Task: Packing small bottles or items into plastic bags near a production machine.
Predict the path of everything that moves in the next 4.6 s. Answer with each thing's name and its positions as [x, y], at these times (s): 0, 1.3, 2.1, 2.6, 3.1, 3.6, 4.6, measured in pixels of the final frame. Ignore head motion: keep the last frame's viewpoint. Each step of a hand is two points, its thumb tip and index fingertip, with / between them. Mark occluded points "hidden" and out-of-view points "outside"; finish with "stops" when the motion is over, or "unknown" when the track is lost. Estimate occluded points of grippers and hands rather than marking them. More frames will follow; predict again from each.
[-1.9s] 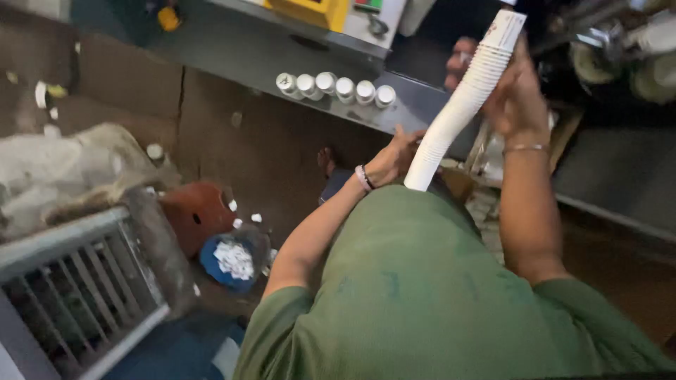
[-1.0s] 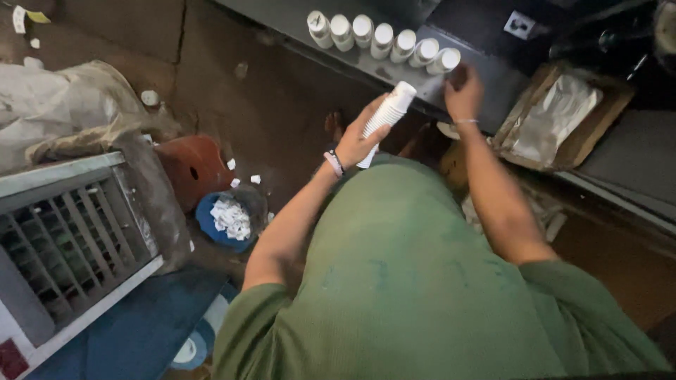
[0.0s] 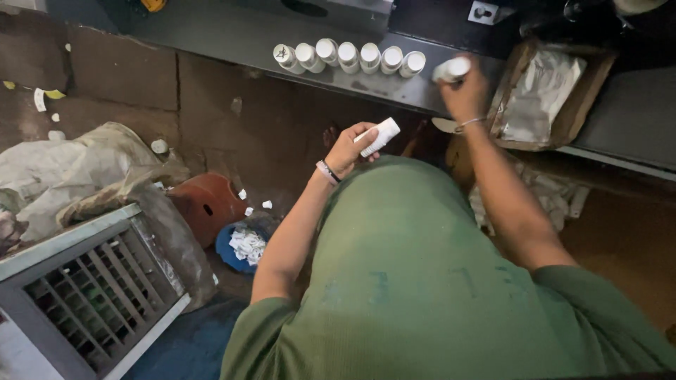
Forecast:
stack of white paper cups: [378, 137] [414, 98] outside [426, 81] [493, 87] [466, 86] [466, 86]
stack of white paper cups: hidden hidden hidden hidden [401, 125] [421, 119] outside
left hand: [374, 132]/[381, 131] [382, 99]/[413, 111] [286, 158]/[315, 154] [383, 109]/[395, 85] [395, 119]/[403, 118] [418, 117]/[421, 113] [357, 96]/[385, 85]
right hand: [443, 77]/[462, 54] [402, 118]/[409, 87] outside [421, 108]/[454, 45] [483, 93]/[509, 75] [456, 121]/[467, 97] outside

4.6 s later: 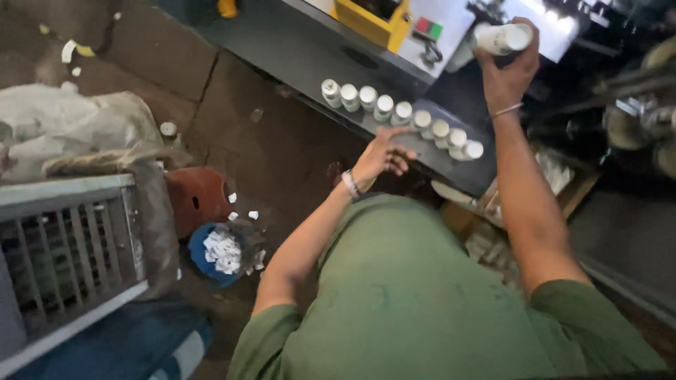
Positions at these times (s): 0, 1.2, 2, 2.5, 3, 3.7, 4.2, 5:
stack of white paper cups: [502, 39] [521, 35] [580, 196] [500, 165] [500, 165] [509, 168] [496, 163] [496, 163]
short stack of white paper cups: hidden hidden [449, 168] [433, 176] [424, 184] [448, 193] [470, 200] [377, 141]
left hand: [383, 129]/[407, 128] [371, 152]/[393, 160] [447, 182]/[453, 155] [439, 181]/[440, 164] [427, 181]/[429, 170] [449, 202]/[456, 181] [465, 216]/[482, 185] [384, 160]/[368, 128]
right hand: [477, 52]/[516, 29] [471, 79]/[490, 60] [544, 184]/[577, 180] [481, 183]/[492, 177] [498, 180]/[524, 159] [514, 169]/[542, 157] [502, 211]/[504, 197] [547, 73]/[544, 52]

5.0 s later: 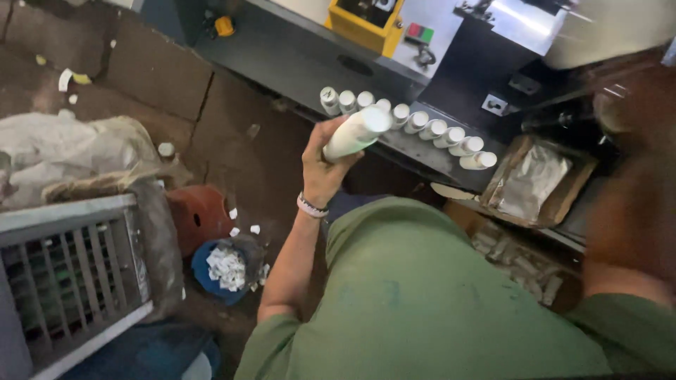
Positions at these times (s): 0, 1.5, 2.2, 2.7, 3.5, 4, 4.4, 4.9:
clear plastic bag: hidden hidden hidden hidden hidden [453, 135] [435, 149] [415, 164]
left hand: [363, 152]/[348, 119] [353, 116]/[332, 98] [377, 161]/[378, 158] [376, 165]/[377, 164] [385, 170]/[383, 170] [452, 170]/[454, 134] [421, 150]/[432, 149] [416, 145]/[409, 154]
right hand: [525, 73]/[521, 51] [527, 161]/[535, 152] [526, 188]/[527, 188] [532, 184]/[528, 186] [502, 187]/[503, 182] [449, 149]/[460, 130] [448, 139]/[475, 110] [426, 148]/[425, 152]

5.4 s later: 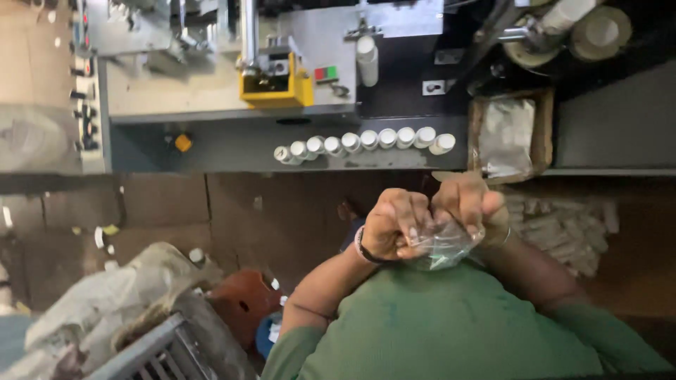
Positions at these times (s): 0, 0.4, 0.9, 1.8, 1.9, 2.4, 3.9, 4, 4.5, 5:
stack of white paper cups: [424, 137] [424, 137] [424, 137] [424, 137] [424, 137] [424, 137] [424, 137] [424, 137] [424, 137] [402, 169]
stack of white paper cups: [443, 144] [443, 144] [424, 153] [404, 144] hidden hidden hidden hidden hidden hidden
clear plastic bag: [444, 245] [422, 178] [427, 146] [410, 138] hidden hidden hidden hidden hidden hidden
clear plastic bag: hidden hidden hidden hidden hidden hidden [358, 211] [374, 231] [422, 192] [404, 168]
left hand: [380, 206]/[401, 226] [414, 159]/[414, 164] [418, 150]/[421, 147] [411, 165]/[411, 137] [435, 181]/[456, 145] [430, 208]/[423, 215] [340, 208]/[351, 207] [361, 214]/[372, 209] [408, 187]/[415, 192] [395, 159]/[401, 157]
right hand: [496, 201]/[478, 231] [438, 189]/[435, 183] [427, 141]/[428, 137] [444, 154]/[445, 147] [442, 183]/[447, 173] [505, 119]/[507, 117] [370, 183]/[365, 185] [387, 193]/[381, 206] [433, 171]/[430, 176] [408, 150]/[411, 149]

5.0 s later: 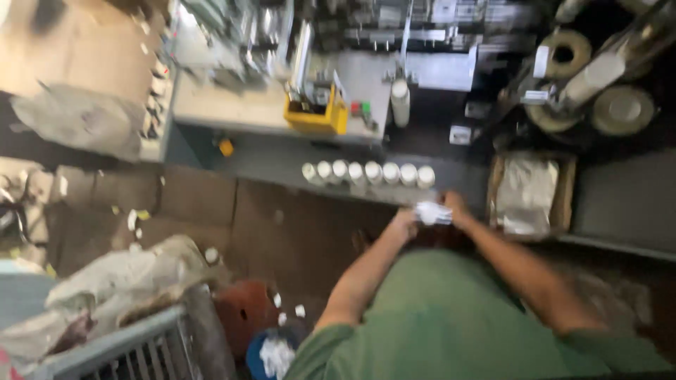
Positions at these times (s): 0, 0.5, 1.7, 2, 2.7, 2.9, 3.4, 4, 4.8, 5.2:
stack of white paper cups: [425, 176] [425, 176] [425, 176] [425, 176] [425, 176] [425, 176] [425, 176] [425, 176] [395, 216] [427, 150]
stack of white paper cups: [429, 213] [369, 172] hidden hidden hidden hidden hidden hidden hidden hidden
clear plastic bag: [431, 213] [369, 172] hidden hidden hidden hidden hidden hidden hidden hidden
clear plastic bag: hidden hidden hidden [437, 192] [422, 171] [415, 181] [437, 202] [449, 196] [398, 212] [433, 146]
left hand: [423, 202]/[429, 202] [379, 178]/[377, 162] [402, 232]/[399, 230] [425, 201]/[420, 184] [404, 178]/[403, 175] [407, 184]/[401, 183] [419, 194]/[416, 200] [431, 182]/[435, 189] [409, 180]/[411, 177] [429, 163]/[431, 140]
right hand: [437, 197]/[440, 196] [375, 183]/[373, 179] [535, 157]/[533, 156] [455, 188]/[456, 181] [423, 177]/[421, 183] [426, 174]/[426, 166] [449, 182]/[441, 193] [459, 168]/[453, 170] [422, 196]/[420, 201] [473, 147]/[471, 153]

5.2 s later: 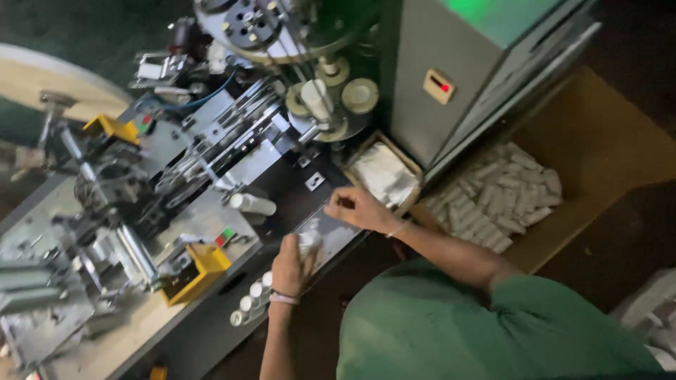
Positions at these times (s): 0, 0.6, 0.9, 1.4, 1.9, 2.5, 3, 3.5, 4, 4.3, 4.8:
stack of white paper cups: [322, 233] [322, 233] [322, 233] [322, 233] [322, 233] [322, 233] [322, 233] [331, 242] [306, 250] [284, 258] [464, 146]
clear plastic bag: hidden hidden [380, 157] [330, 258] [323, 294] [338, 300] [344, 271] [324, 240] [302, 245] [285, 249] [464, 146]
left hand: [318, 248]/[303, 235] [391, 247]/[387, 237] [377, 266]/[367, 256] [331, 261]/[322, 255] [327, 277]/[326, 269] [312, 291]/[326, 288] [341, 261]/[344, 260] [323, 247]/[322, 244] [291, 273]/[282, 269] [313, 243]/[297, 230] [369, 228]/[368, 215]
right hand: [326, 219]/[331, 220] [395, 177]/[393, 176] [388, 152]/[392, 153] [349, 220]/[347, 216] [321, 250]/[316, 247] [331, 241]/[335, 249] [343, 243]/[342, 249] [329, 221]/[330, 218] [312, 277]/[309, 273] [320, 217]/[320, 215] [348, 132]/[349, 127]

